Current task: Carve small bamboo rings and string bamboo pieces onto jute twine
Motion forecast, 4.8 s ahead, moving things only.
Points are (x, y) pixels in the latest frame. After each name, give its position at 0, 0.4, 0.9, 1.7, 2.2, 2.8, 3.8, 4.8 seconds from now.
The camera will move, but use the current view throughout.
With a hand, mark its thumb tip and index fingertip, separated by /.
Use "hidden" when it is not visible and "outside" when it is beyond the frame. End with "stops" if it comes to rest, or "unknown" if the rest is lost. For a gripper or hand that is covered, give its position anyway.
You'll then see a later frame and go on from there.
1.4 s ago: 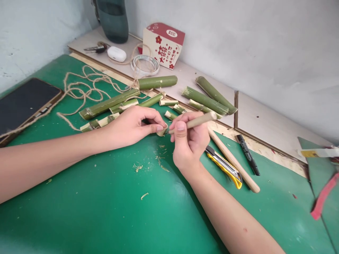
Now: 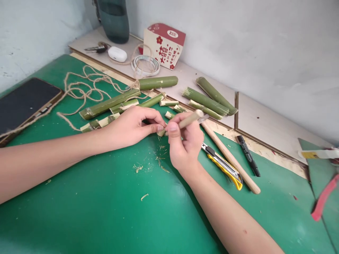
small bamboo ring: (162, 131) (162, 130) (162, 129) (161, 121) (163, 124) stops
wooden-handled carving tool: (185, 123) (195, 122) (203, 123) (206, 118) (203, 118) (199, 118) (185, 118) (187, 118)
left hand: (166, 127)/(165, 130) (166, 127)/(165, 129) (165, 125)/(164, 127) (163, 125)/(170, 116) (164, 125)/(173, 121) (165, 126)/(170, 123) (168, 125)/(170, 124) (168, 126)/(169, 125)
right hand: (175, 123)/(175, 127) (180, 121)/(180, 125) (193, 118)/(191, 123) (204, 113)/(199, 115) (189, 113)/(186, 118) (184, 115)/(183, 119) (170, 119)/(172, 123) (169, 119)/(170, 124)

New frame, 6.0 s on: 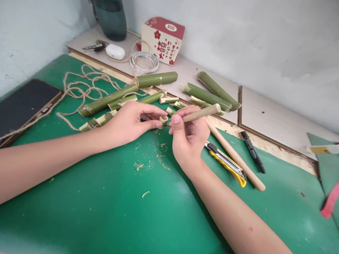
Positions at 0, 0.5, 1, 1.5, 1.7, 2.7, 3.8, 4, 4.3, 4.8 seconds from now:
wooden-handled carving tool: (194, 116) (191, 114) (199, 117) (188, 115) (198, 116) (203, 120) (199, 115) (198, 115) (202, 118) (184, 112)
right hand: (173, 115)/(173, 120) (173, 115)/(175, 120) (179, 114)/(180, 120) (173, 115)/(173, 120) (180, 115)/(180, 120) (181, 116)/(180, 120) (179, 114)/(178, 118) (180, 116)/(179, 120) (183, 116)/(182, 120) (175, 116)/(172, 116)

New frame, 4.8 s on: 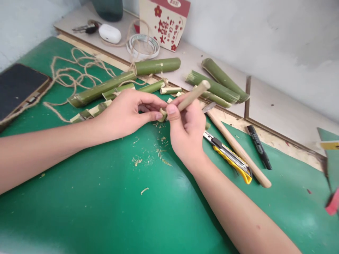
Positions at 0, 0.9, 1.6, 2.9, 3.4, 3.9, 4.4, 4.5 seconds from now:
wooden-handled carving tool: (188, 100) (189, 102) (196, 102) (197, 102) (191, 102) (196, 104) (200, 105) (209, 105)
left hand: (167, 118)/(171, 111) (167, 117)/(167, 115) stops
right hand: (178, 105)/(174, 106) (174, 105)/(174, 107) (177, 104)/(176, 109) (179, 103)/(178, 109) (172, 106)/(171, 110) (175, 106)/(172, 110) (178, 103)/(176, 109) (187, 102)/(185, 110)

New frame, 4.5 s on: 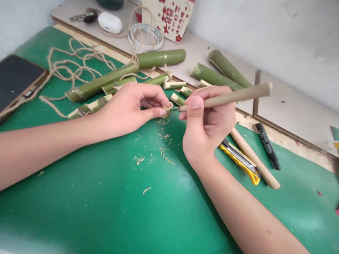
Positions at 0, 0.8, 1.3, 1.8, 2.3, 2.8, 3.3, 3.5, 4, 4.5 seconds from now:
wooden-handled carving tool: (220, 99) (224, 102) (218, 100) (227, 104) (203, 99) (222, 105) (211, 103) (214, 106) (213, 104) (220, 107)
right hand: (195, 96)/(192, 105) (200, 98)/(195, 105) (194, 100)/(188, 103) (202, 103)/(192, 102) (181, 105)/(177, 108) (191, 105)/(187, 108) (183, 105)/(179, 111) (184, 104)/(180, 109) (186, 106)/(183, 108) (187, 106)/(183, 108)

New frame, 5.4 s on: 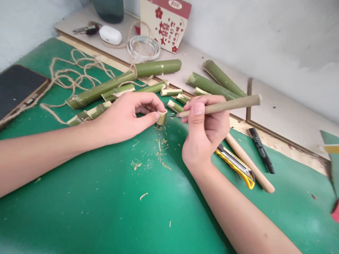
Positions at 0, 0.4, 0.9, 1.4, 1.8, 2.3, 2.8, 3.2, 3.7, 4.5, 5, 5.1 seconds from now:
wooden-handled carving tool: (216, 108) (216, 108) (198, 109) (204, 109) (216, 110) (207, 107) (202, 107) (210, 112) (211, 105) (208, 118) (208, 131) (209, 133)
left hand: (167, 117)/(165, 116) (165, 121)/(164, 108) (162, 124)/(166, 114) (163, 122)/(165, 107) (166, 124)/(164, 112) (161, 122)/(160, 113) (164, 124)/(160, 112) (164, 124)/(163, 110) (157, 122)/(167, 106) (168, 118)/(171, 116) stops
right hand: (199, 104)/(193, 110) (200, 103)/(194, 109) (174, 108)/(176, 114) (182, 105)/(183, 113) (195, 103)/(191, 110) (190, 102)/(187, 107) (184, 105)/(181, 109) (190, 107)/(187, 110) (196, 98)/(192, 105) (195, 103)/(187, 123) (190, 114)/(179, 115) (190, 117)/(179, 122)

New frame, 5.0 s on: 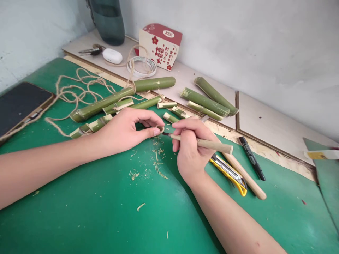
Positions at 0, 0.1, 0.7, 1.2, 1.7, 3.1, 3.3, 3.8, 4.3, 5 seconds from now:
small bamboo ring: (159, 130) (160, 130) (160, 130) (159, 131) (159, 132) (161, 131) (161, 132) (161, 139) (162, 150) (162, 150)
wooden-handled carving tool: (199, 143) (200, 144) (196, 145) (199, 148) (200, 146) (203, 138) (207, 138) (212, 133) (202, 163) (190, 180)
left hand: (163, 131)/(166, 128) (163, 131)/(166, 129) (163, 133)/(166, 129) (164, 134)/(164, 129) (166, 134)/(166, 129) (167, 133)/(169, 123) (168, 137)/(168, 124) (165, 140)/(171, 135) (164, 153)/(171, 149) (162, 152)/(168, 150)
right hand: (183, 127)/(173, 128) (183, 129)/(173, 134) (179, 129)/(170, 138) (181, 130)/(172, 139) (183, 129)/(175, 139) (206, 116)/(185, 116) (210, 111)/(180, 118) (288, 106)/(217, 140) unknown

